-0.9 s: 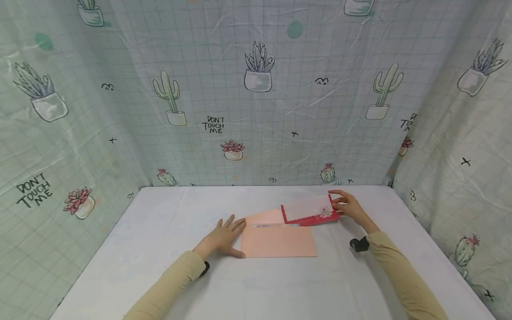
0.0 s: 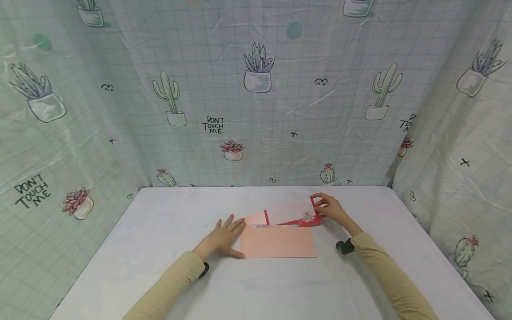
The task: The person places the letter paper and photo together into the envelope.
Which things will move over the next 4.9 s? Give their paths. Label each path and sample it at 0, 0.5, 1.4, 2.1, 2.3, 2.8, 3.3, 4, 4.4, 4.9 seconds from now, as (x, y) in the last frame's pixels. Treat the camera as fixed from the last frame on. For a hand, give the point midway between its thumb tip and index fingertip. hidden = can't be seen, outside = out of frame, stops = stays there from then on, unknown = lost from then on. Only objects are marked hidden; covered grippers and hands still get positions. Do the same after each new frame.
red-bordered letter paper with photo: (291, 213) (286, 214) (277, 216) (277, 220) (277, 220) (276, 221) (275, 222) stops
right hand: (312, 203) (307, 204) (297, 205) (295, 211) (295, 213) (294, 216) (294, 218) (289, 220) (286, 221) (277, 222)

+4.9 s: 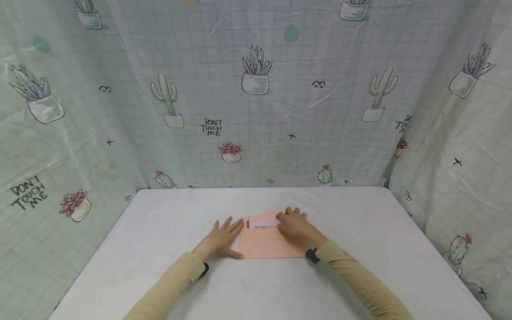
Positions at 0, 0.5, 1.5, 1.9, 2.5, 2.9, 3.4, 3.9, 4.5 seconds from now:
red-bordered letter paper with photo: (271, 224) (261, 225) stops
right hand: (275, 223) (268, 227) (267, 231) (267, 233) stops

